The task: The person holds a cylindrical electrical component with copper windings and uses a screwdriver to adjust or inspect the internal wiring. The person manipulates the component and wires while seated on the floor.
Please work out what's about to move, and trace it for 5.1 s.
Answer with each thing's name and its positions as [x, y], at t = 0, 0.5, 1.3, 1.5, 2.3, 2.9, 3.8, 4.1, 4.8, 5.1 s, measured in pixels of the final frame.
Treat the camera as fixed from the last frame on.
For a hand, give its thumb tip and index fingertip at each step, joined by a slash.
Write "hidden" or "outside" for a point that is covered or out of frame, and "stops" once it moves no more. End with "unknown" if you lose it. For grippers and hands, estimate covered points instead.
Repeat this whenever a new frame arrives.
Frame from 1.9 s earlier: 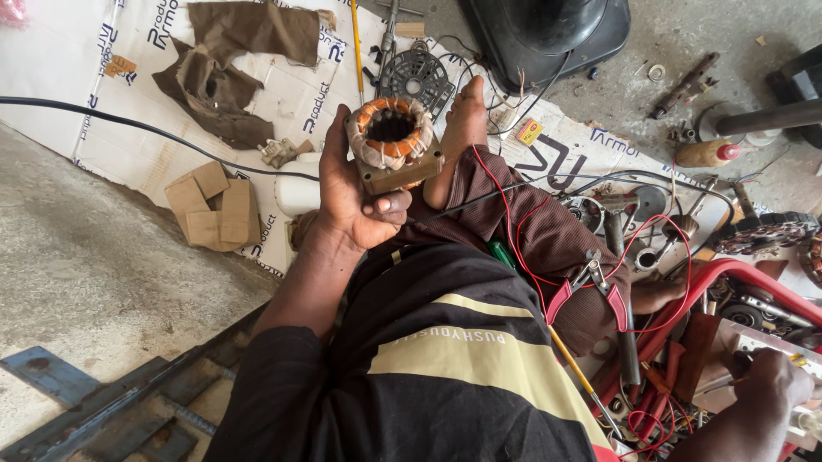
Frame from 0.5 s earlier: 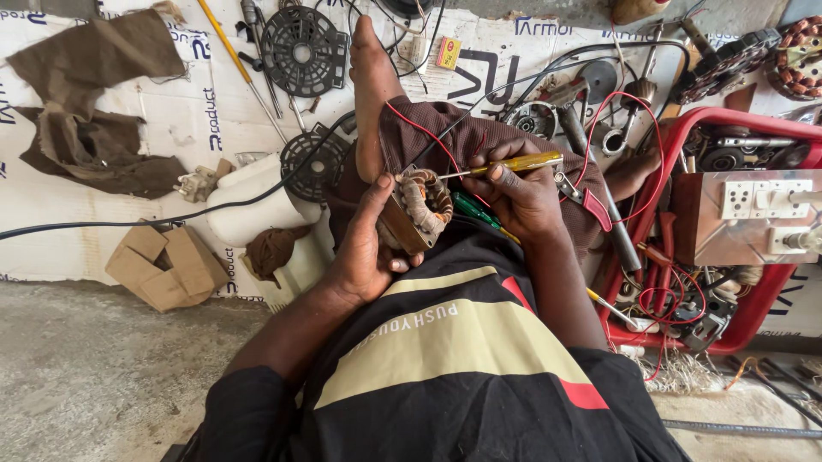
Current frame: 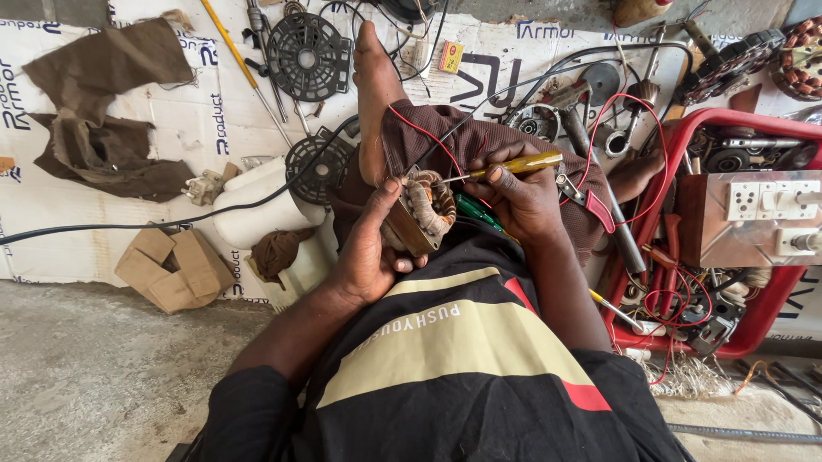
motor stator with copper windings: [420, 212] [419, 211] [417, 210] [417, 212] [415, 210] [413, 209] [376, 206] [386, 209] [368, 235] [369, 231]
yellow-handled tester screwdriver: [510, 167] [505, 170] [510, 175] [509, 176] [504, 167] [497, 186] [513, 174] [511, 179] [767, 249] [759, 221]
left hand: [388, 184]/[420, 196] [384, 183]/[418, 193] [374, 179]/[418, 195] [371, 179]/[416, 193] [368, 175]/[417, 191] [371, 178]/[416, 195] [335, 176]/[415, 188] [339, 177]/[409, 191] [323, 194]/[402, 207] [329, 189]/[403, 209]
right hand: [493, 169]/[499, 157] [488, 169]/[490, 168] [485, 172]/[497, 167] [487, 171]/[495, 170] [493, 158]/[494, 157] [472, 195]/[482, 178] [498, 182]/[505, 160] [497, 187]/[504, 167] [745, 221]/[738, 217] [740, 227]/[778, 219]

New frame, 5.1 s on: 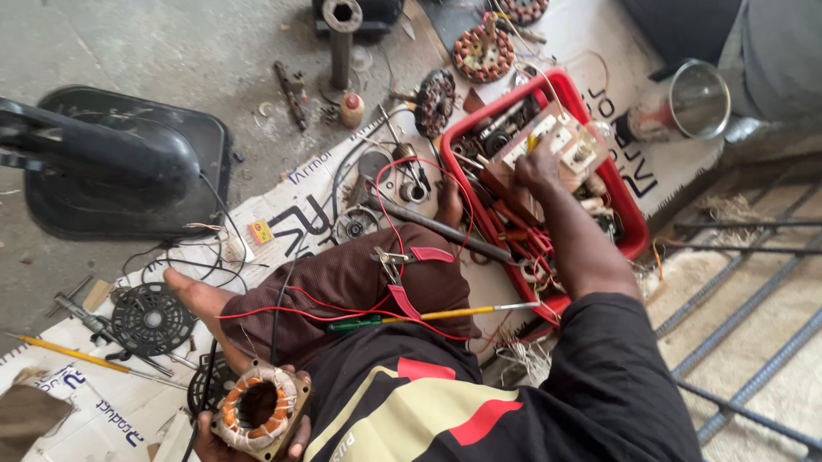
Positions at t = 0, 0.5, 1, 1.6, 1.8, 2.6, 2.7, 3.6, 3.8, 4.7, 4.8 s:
motor stator with copper windings: [261, 409] [283, 396] [297, 384] [286, 375] [280, 382] [291, 389] [292, 391] [248, 381] [250, 382] [233, 357] [237, 346]
yellow-handled tester screwdriver: [532, 144] [513, 164] [413, 245] [370, 264] [369, 271] [370, 280] [370, 281] [347, 296] [336, 302] [296, 330] [305, 309]
left hand: [197, 413]/[278, 366] [225, 405]/[297, 369] [236, 408]/[274, 376] [269, 419]/[253, 359] [284, 425]/[247, 363] [320, 426]/[253, 374] [326, 429]/[251, 377] [268, 416]/[206, 367] [253, 425]/[218, 364] [244, 384]/[201, 348] [251, 393]/[201, 345]
right hand: [526, 157]/[540, 134] [494, 168]/[491, 171] [413, 223]/[393, 231] [374, 273]/[362, 252] [376, 283]/[364, 262] [374, 293]/[363, 272] [374, 293]/[364, 272] [328, 327]/[314, 316] [320, 343]/[305, 328] [289, 369]/[275, 339] [291, 337]/[284, 319]

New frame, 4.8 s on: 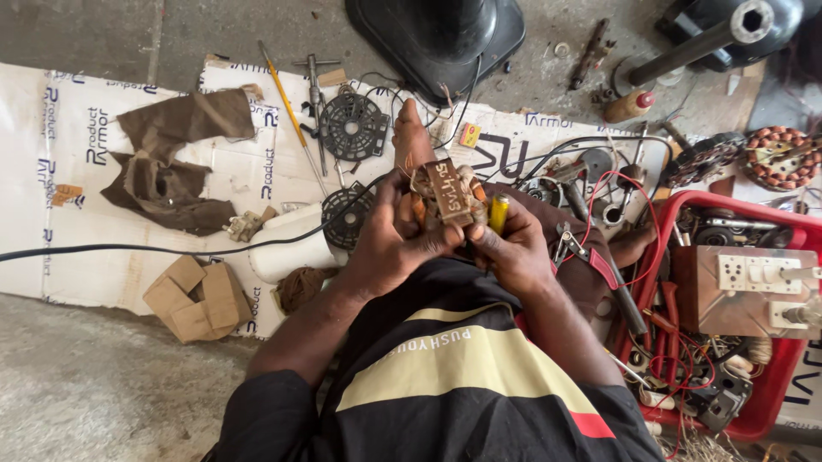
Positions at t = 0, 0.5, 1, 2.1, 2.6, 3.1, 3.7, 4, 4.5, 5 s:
motor stator with copper windings: [443, 196] [482, 206] [481, 217] [443, 194] [432, 194] [427, 186] [429, 188] [427, 189] [428, 189] [426, 182]
yellow-handled tester screwdriver: [497, 218] [527, 219] [512, 226] [491, 214] [509, 189] [490, 211] [458, 222] [476, 209] [494, 189] [478, 195]
left hand: [451, 235]/[426, 172] [442, 253]/[417, 171] [452, 250]/[462, 194] [384, 164]/[436, 177] [418, 156]/[443, 165] [410, 156]/[426, 154] [416, 158]/[429, 160] [416, 161]/[429, 163] [414, 158]/[428, 159] [412, 150]/[427, 156]
right hand: [472, 227]/[471, 211] [552, 210]/[505, 210] [543, 205]/[486, 208] [486, 193]/[473, 206] [488, 185]/[478, 193] [451, 216]/[456, 195] [433, 224]/[434, 203] [444, 209]/[445, 197] [461, 190]/[460, 177] [447, 206]/[449, 186]

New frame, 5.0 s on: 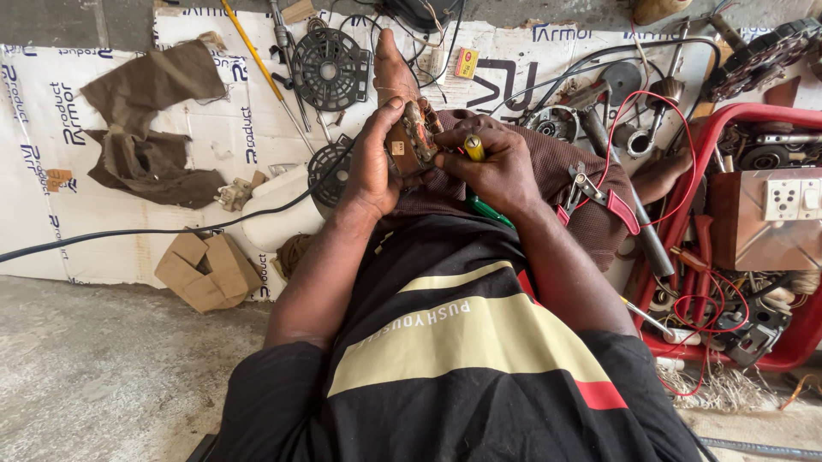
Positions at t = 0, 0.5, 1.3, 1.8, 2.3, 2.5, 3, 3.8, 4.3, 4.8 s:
motor stator with copper windings: [414, 139] [413, 138] [411, 139] [413, 144] [372, 148] [331, 162] [235, 169] [205, 192] [200, 201] [211, 198]
yellow-handled tester screwdriver: [474, 149] [486, 142] [486, 147] [490, 155] [601, 135] [585, 174] [581, 174] stops
left hand: [392, 103]/[414, 107] [387, 105]/[415, 112] [385, 106]/[411, 110] [389, 109]/[419, 120] [336, 121]/[367, 115] [258, 132]/[314, 107] [160, 157]/[225, 124] [138, 193]/[216, 136] [128, 182]/[208, 139] [130, 172]/[212, 138]
right hand: [440, 164]/[440, 141] [447, 158]/[455, 149] [454, 166]/[458, 156] [453, 169]/[457, 160] [585, 139]/[590, 129] [601, 160]/[596, 150] [600, 162]/[590, 159] [611, 165]/[592, 166] [610, 171]/[592, 173] [604, 173]/[590, 173]

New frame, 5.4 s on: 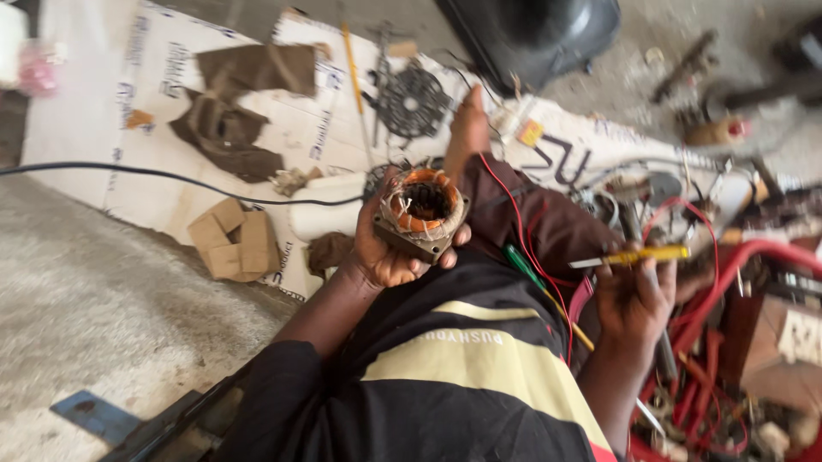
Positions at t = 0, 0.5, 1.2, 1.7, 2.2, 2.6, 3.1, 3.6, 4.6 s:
motor stator with copper windings: [421, 213] [458, 232] [457, 235] [455, 238] [456, 240] [456, 243] [455, 243] [450, 240] [448, 239]
yellow-handled tester screwdriver: [636, 257] [577, 236] [527, 231] [536, 226] [538, 223] [531, 229] [539, 237] [527, 241] [526, 232]
left hand: [389, 165]/[456, 190] [430, 201]/[491, 227] [435, 203]/[491, 236] [437, 199]/[489, 237] [440, 199]/[489, 243] [441, 199]/[488, 245] [433, 203]/[489, 242] [440, 199]/[485, 237] [438, 199]/[482, 239]
right hand: [650, 264]/[657, 249] [577, 246]/[599, 229] [517, 242]/[545, 232] [527, 237]/[553, 225] [531, 232]/[555, 220] [523, 238]/[547, 227] [530, 247]/[558, 235] [518, 250]/[542, 243] [517, 243]/[544, 234]

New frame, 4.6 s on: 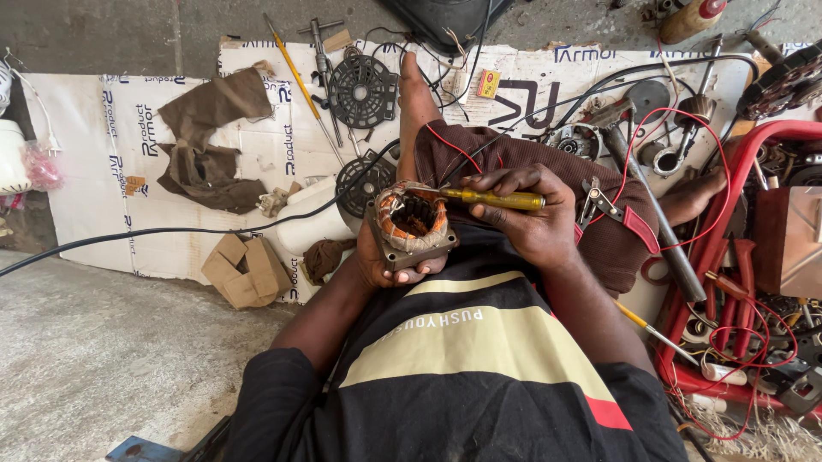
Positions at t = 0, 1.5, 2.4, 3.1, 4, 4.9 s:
motor stator with copper windings: [411, 225] [407, 230] [408, 221] [427, 232] [423, 222] [392, 225]
yellow-handled tester screwdriver: [485, 198] [474, 208] [465, 194] [464, 211] [555, 188] [521, 169]
left hand: [392, 187]/[445, 216] [390, 186]/[448, 229] [394, 186]/[450, 208] [413, 185]/[461, 219] [404, 186]/[456, 215] [404, 183]/[433, 259]
right hand: [480, 211]/[504, 195] [465, 220]/[490, 200] [451, 207]/[474, 181] [447, 225]/[439, 207] [550, 147]/[551, 134] [543, 144]/[535, 141]

